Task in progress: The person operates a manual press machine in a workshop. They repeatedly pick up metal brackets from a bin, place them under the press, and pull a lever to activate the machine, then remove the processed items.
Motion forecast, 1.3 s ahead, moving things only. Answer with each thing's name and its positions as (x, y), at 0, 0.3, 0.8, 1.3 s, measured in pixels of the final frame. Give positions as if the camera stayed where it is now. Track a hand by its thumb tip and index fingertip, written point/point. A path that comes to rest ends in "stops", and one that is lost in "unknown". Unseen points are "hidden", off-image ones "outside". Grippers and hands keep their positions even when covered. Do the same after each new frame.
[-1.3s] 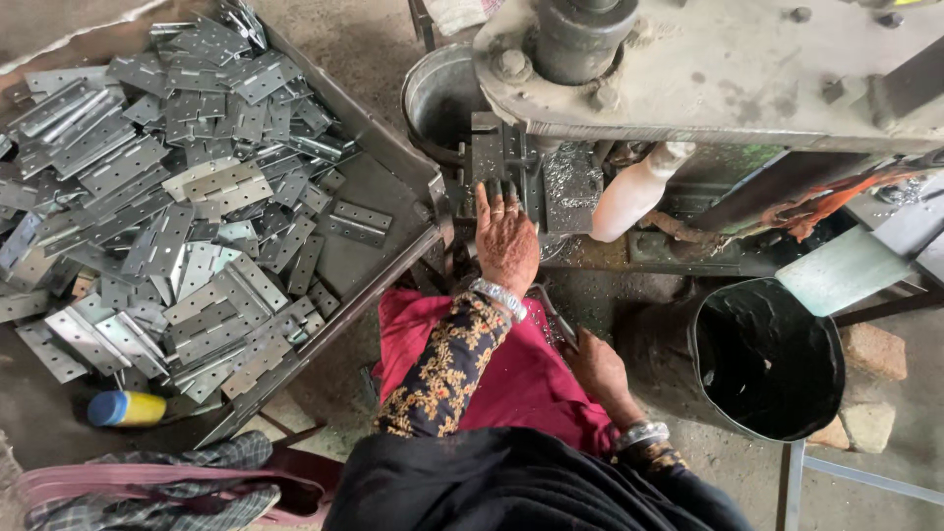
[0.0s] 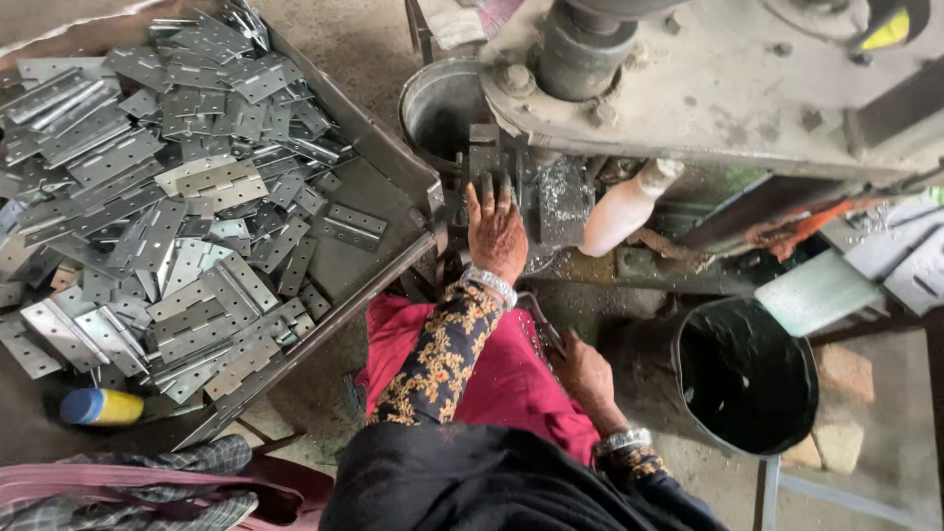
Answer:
steel hinge bracket with holes: (516, 192) (517, 191) (520, 243) (519, 222)
metal press lever: (546, 329) (544, 319) (551, 305) (552, 308)
left hand: (519, 212)/(509, 190) (518, 200)/(508, 181) (508, 258)/(513, 246) (523, 244)/(516, 239)
right hand: (543, 343)/(564, 332) (550, 333)/(571, 320) (564, 294)/(579, 274) (551, 315)/(571, 288)

